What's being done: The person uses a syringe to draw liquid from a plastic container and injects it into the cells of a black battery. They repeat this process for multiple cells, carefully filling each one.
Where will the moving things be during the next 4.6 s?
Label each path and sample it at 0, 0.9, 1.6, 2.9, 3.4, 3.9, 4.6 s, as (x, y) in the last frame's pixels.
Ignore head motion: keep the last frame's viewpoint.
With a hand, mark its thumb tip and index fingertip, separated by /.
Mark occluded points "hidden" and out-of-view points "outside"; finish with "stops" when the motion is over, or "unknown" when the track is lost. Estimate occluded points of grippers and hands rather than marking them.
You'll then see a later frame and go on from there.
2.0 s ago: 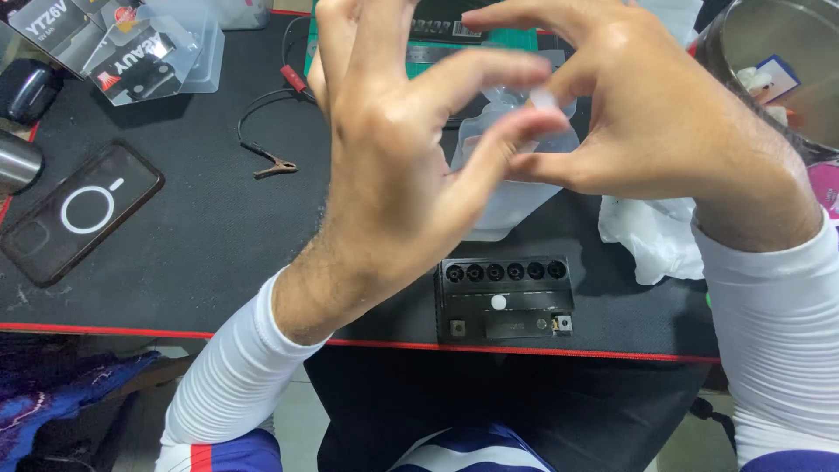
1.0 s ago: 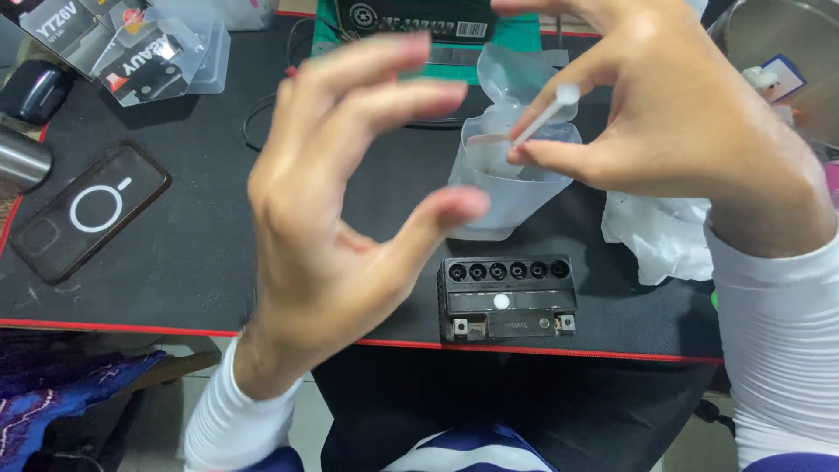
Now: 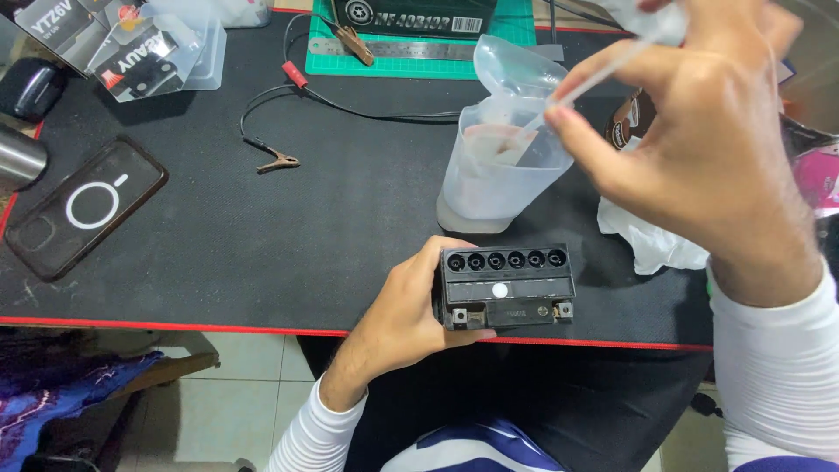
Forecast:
clear plastic syringe: (566, 100) (760, 165) (679, 244) (597, 219) (585, 215) (596, 223) (591, 213)
left hand: (495, 337)/(474, 253) (496, 335)/(464, 253) (492, 320)/(469, 246) (478, 312)/(469, 245) stops
right hand: (545, 107)/(560, 108) outside/(805, 166) (772, 234)/(740, 219) (640, 183)/(649, 233) (619, 183)/(636, 239) (609, 210)/(627, 226) (617, 187)/(623, 207)

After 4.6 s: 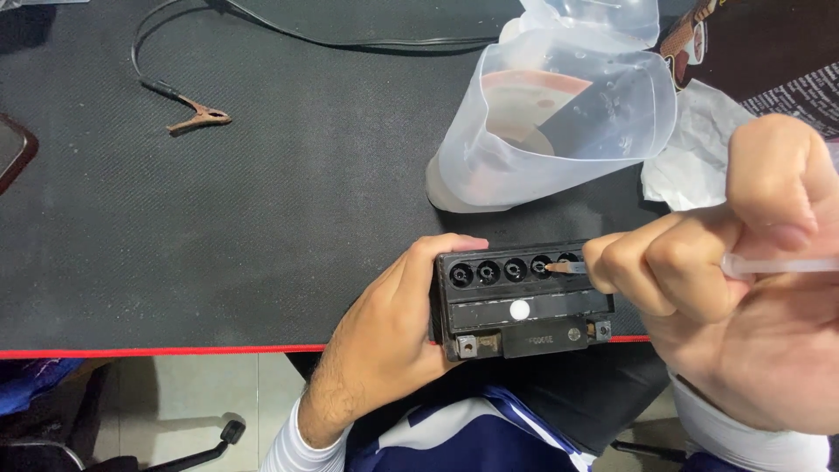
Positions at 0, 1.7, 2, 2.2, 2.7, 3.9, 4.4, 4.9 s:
clear plastic syringe: (714, 266) hidden hidden (632, 60) hidden (563, 138) (571, 151) (558, 133)
left hand: (485, 329)/(473, 244) (487, 416)/(394, 280) (429, 280)/(360, 205) unknown

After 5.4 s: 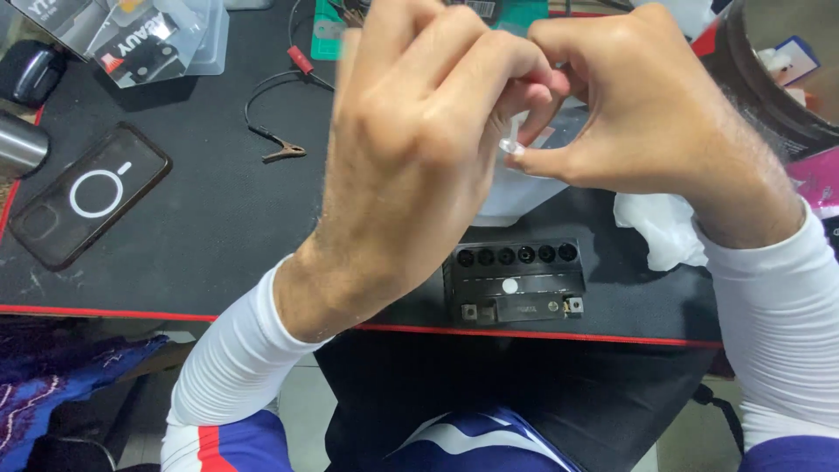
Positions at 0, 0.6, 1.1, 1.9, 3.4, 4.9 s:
clear plastic syringe: (511, 142) (526, 152) (521, 132) (555, 103) (748, 208) (637, 236)
left hand: (540, 80)/(519, 96) (529, 65)/(534, 89) (463, 134)/(419, 76) (488, 326)/(469, 248) (503, 326)/(485, 248) (492, 308)/(483, 241)
right hand: (528, 141)/(575, 106) (528, 146)/(553, 120) (519, 145)/(577, 109) (523, 122)/(603, 81) outside/(802, 216) (674, 230)/(688, 252)

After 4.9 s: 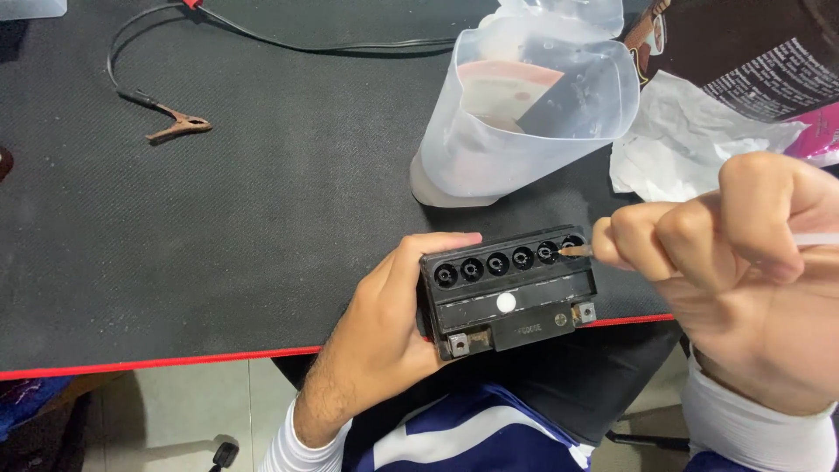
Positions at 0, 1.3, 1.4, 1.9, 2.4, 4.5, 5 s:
clear plastic syringe: (701, 245) (674, 257) (672, 258) (660, 284) (543, 304) (513, 35) (535, 45)
black six-cell battery: (511, 294) (509, 293) (508, 293) (510, 293) (494, 300) (512, 294) (512, 294)
left hand: (485, 324)/(468, 240) (481, 323)/(466, 241) (482, 324)/(465, 241) (482, 325)/(462, 245) (480, 328)/(461, 245) (462, 391)/(473, 394) unknown
right hand: (778, 245)/(777, 267) (736, 256)/(731, 270) (740, 256)/(730, 273) (651, 304)/(700, 305) (614, 307)/(614, 297) outside (509, 43)/outside

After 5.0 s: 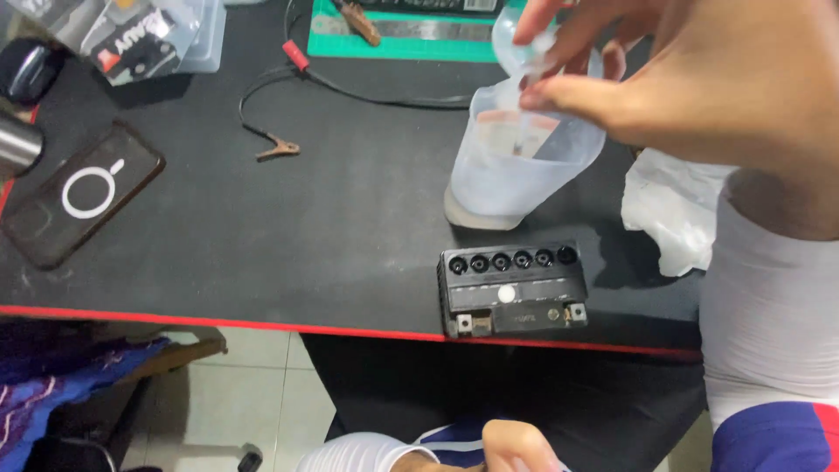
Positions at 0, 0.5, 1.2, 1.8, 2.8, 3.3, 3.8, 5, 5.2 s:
clear plastic syringe: (532, 89) (531, 95) (550, 110) hidden hidden hidden hidden hidden hidden
small black earbud: hidden hidden hidden hidden hidden hidden (707, 297) (580, 158) (580, 158)
right hand: (513, 87)/(527, 53) (526, 105)/(515, 93) (558, 118)/(602, 26) (516, 132)/(562, 92) unknown

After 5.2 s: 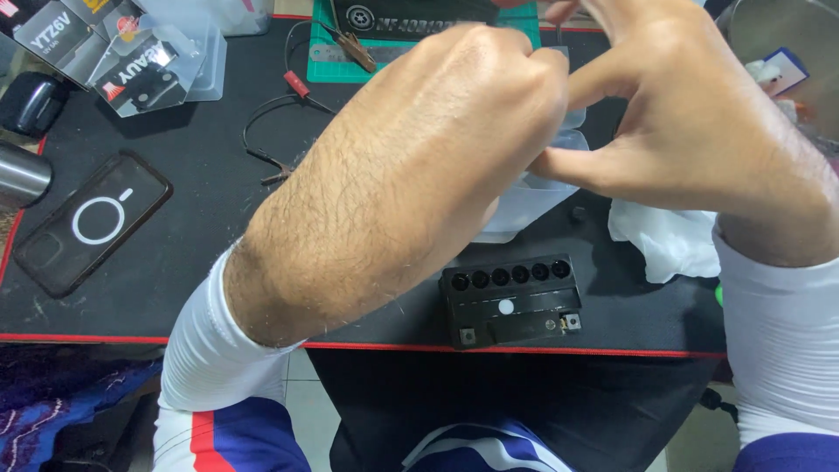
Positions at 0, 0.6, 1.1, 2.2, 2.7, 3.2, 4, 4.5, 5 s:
left hand: (443, 141)/(494, 144) (499, 101)/(538, 93) (472, 106)/(526, 106) (482, 122)/(546, 109) (492, 103)/(558, 73) (500, 105)/(560, 81) (516, 88)/(554, 103) (542, 173)/(558, 154) (549, 244)/(535, 174)
right hand: (513, 150)/(521, 146) (511, 171)/(507, 141) (516, 158)/(498, 101) (528, 148)/(505, 105) (501, 147)/(471, 66) (507, 144)/(462, 32) (575, 187)/(595, 148) (663, 174)/(599, 158) (680, 203)/(573, 119)

